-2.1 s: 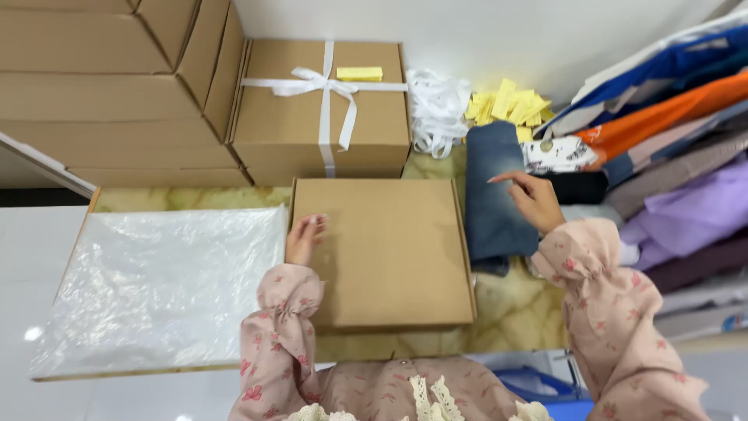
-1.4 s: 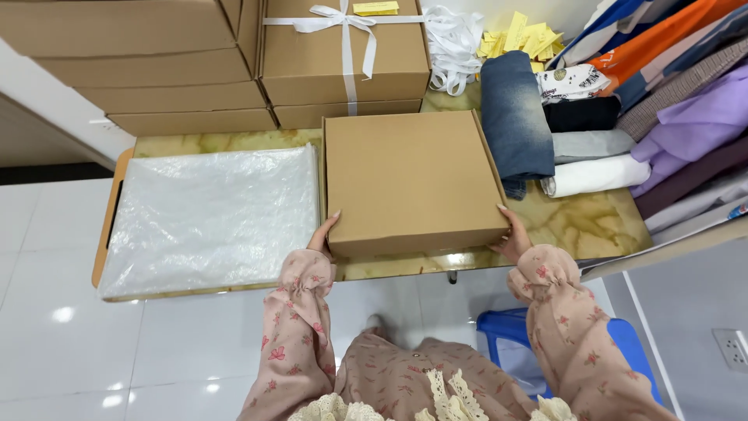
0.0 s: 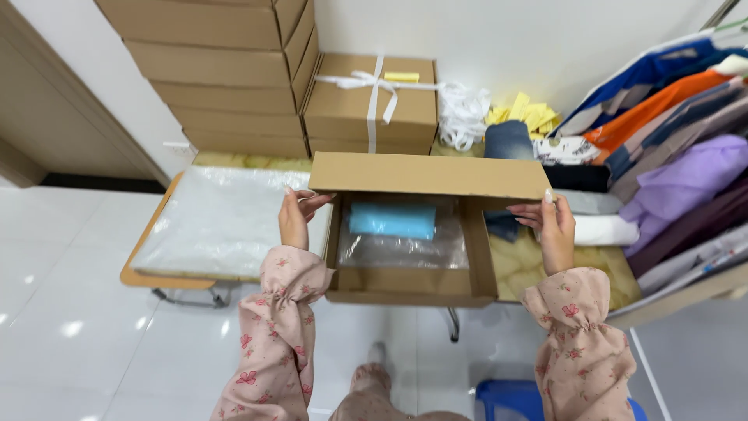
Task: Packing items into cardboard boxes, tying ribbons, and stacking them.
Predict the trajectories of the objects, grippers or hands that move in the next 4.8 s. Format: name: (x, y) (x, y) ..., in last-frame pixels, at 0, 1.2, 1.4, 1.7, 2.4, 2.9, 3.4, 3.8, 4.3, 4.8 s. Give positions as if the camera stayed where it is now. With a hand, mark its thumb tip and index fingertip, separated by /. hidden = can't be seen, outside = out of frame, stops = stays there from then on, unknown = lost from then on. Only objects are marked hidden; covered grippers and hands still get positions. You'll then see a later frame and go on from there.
brown cardboard mailer box: (415, 232) (409, 207) stops
clear plastic zip bag: (403, 237) (403, 237) (403, 237) (403, 237) (400, 252) (408, 222) (418, 221) (417, 209) (423, 195) (420, 199)
rolled light blue garment: (393, 221) (393, 221) (393, 221) (393, 221) (392, 243) (397, 217) (402, 222) (401, 221) (405, 211) (414, 212)
left hand: (286, 190)/(312, 195) (311, 221)/(326, 233) (334, 257)/(335, 266) (354, 262)/(340, 250) (357, 282)/(347, 274) (360, 243)/(346, 211) (324, 194)/(323, 181) (327, 180)/(337, 179) (338, 170)/(341, 167) (377, 189)/(378, 176)
right hand: (550, 195)/(537, 197) (489, 223)/(499, 243) (470, 258)/(472, 261) (445, 282)/(462, 257) (446, 292)/(454, 293) (457, 243)/(466, 210) (503, 191)/(499, 191) (523, 190)/(507, 181) (532, 169)/(531, 166) (495, 187)/(498, 175)

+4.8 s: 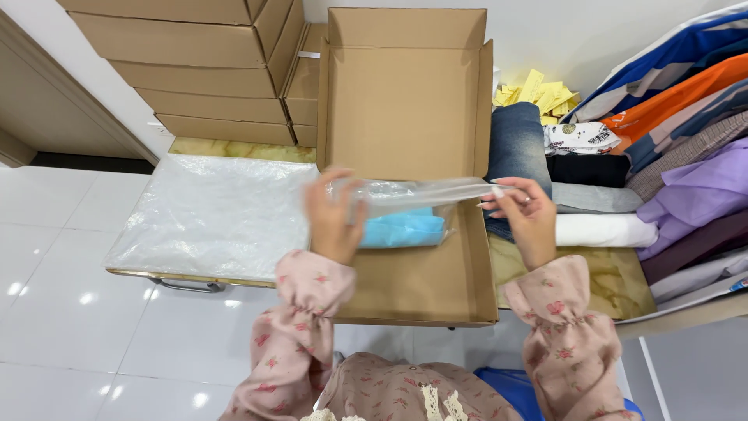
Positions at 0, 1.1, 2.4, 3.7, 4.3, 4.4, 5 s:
clear plastic zip bag: (409, 208) (418, 206) (418, 221) (412, 212) (371, 213) (364, 217) (364, 217)
rolled light blue garment: (400, 228) (392, 233) (374, 223) (493, 214) (553, 228) (532, 233) (483, 246)
left hand: (360, 197)/(360, 184) (364, 189)/(386, 175) (314, 195)/(317, 188) (296, 188)/(299, 192) (303, 197)/(292, 178) (320, 189)/(312, 175) (518, 280)/(500, 263)
right hand: (497, 193)/(501, 179) (390, 205)/(396, 189) (413, 215)/(415, 219) (491, 225)/(515, 196) (538, 241)/(585, 227) (514, 244)/(560, 233) (484, 288)/(521, 253)

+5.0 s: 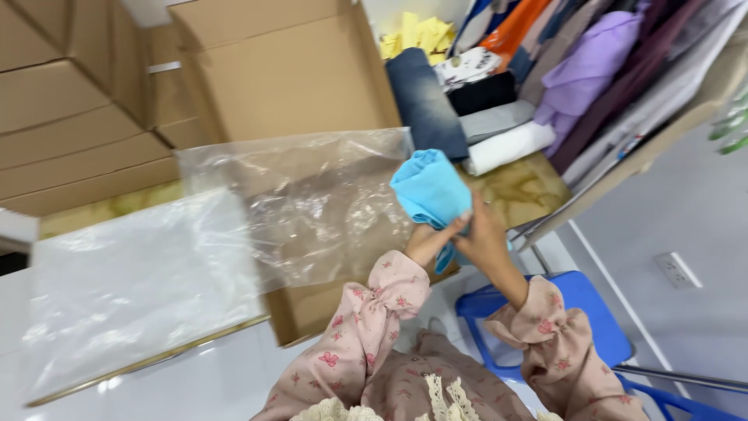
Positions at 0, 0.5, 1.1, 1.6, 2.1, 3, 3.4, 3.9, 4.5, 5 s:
clear plastic zip bag: (306, 208) (306, 208) (306, 208) (306, 208) (306, 208) (306, 208) (306, 208) (310, 212) (299, 215) (294, 229)
rolled light blue garment: (432, 196) (535, 192) (516, 211) (509, 202) (496, 202) (522, 185) stops
left hand: (474, 214)/(452, 205) (497, 177)/(487, 190) (483, 221)/(485, 227) (462, 229)/(444, 229) (460, 199)/(430, 210) (485, 200)/(468, 201) (445, 209)/(440, 207) (300, 263)/(287, 282) (223, 287)/(203, 293) (193, 303)/(198, 305)
right hand: (448, 232)/(466, 189) (545, 200)/(547, 158) (530, 200)/(513, 176) (509, 208)/(495, 195) (530, 200)/(555, 184) (551, 189)/(560, 184) (486, 200)/(485, 196) (383, 256)/(400, 243) (393, 236)/(409, 237) (426, 218)/(424, 233)

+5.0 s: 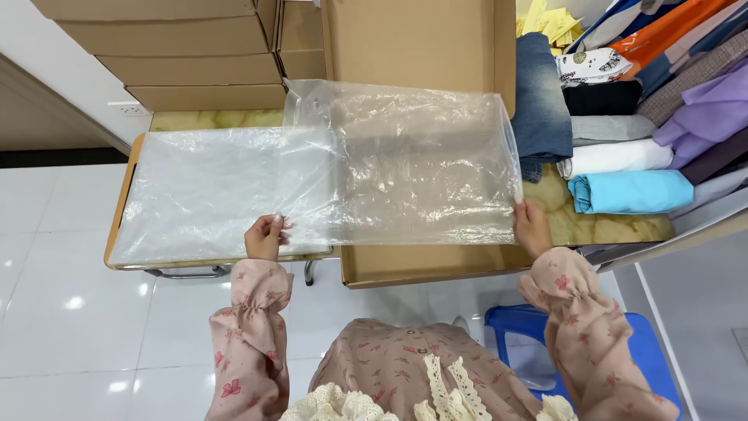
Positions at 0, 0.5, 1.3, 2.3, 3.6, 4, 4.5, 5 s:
clear plastic zip bag: (400, 166) (393, 173) (403, 252) (410, 251) (311, 210) (237, 199) (242, 208) (248, 210)
left hand: (279, 215)/(282, 218) (288, 187)/(283, 199) (274, 230)/(272, 235) (308, 199)/(305, 188) (232, 211)/(233, 208) (169, 192)/(169, 192) (169, 194)/(170, 200) (180, 200)/(175, 204)
right hand: (520, 199)/(512, 214) (501, 180)/(498, 188) (516, 220)/(503, 223) (504, 189)/(502, 190) (418, 161)/(420, 163) (355, 170)/(356, 163) (360, 179)/(366, 169) (363, 184)/(360, 178)

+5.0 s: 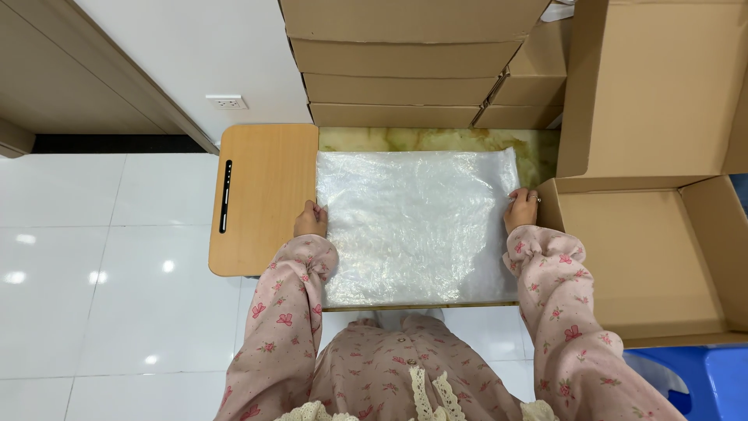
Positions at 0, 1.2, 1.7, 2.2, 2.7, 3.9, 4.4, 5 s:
left hand: (324, 208)/(319, 212) (327, 201)/(323, 205) (393, 191)/(384, 168) (353, 160)/(341, 138) (340, 154)/(326, 141) (351, 213)/(336, 194) (348, 211)/(335, 194) (358, 264)/(346, 241)
right hand: (514, 199)/(514, 194) (468, 161)/(485, 142) (469, 160)/(486, 141) (472, 162)/(490, 142) (356, 201)/(351, 177) (376, 231)/(375, 210) (483, 234)/(497, 215) (485, 237)/(499, 218)

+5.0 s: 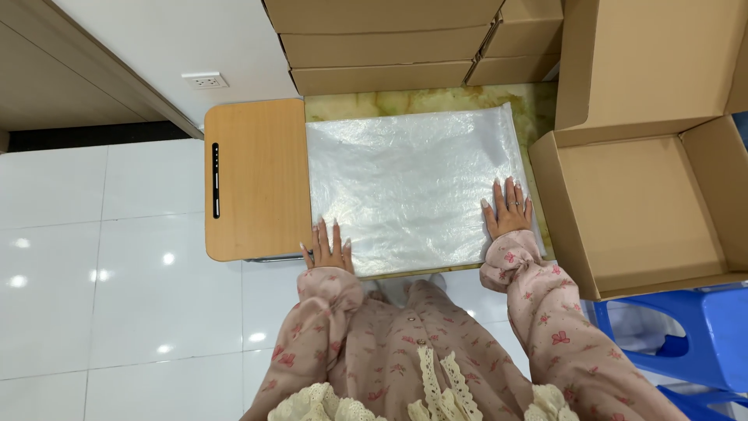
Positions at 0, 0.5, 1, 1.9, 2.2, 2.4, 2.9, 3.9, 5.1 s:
brown cardboard mailer box: (640, 158) (640, 158) (640, 158) (640, 158) (640, 158) (640, 158) (621, 167) (670, 200) (590, 150)
left hand: (353, 240)/(339, 218) (347, 242)/(338, 220) (337, 243)/(332, 222) (498, 188)/(494, 187) (561, 154)/(547, 153) (594, 112)/(554, 111) (557, 81)/(537, 80) (600, 148)/(560, 154) (551, 225)/(519, 225)
right hand: (483, 203)/(495, 182) (381, 246)/(380, 218) (485, 229)/(499, 203) (717, 217)/(729, 197) outside outside outside outside (739, 193)/(709, 193)

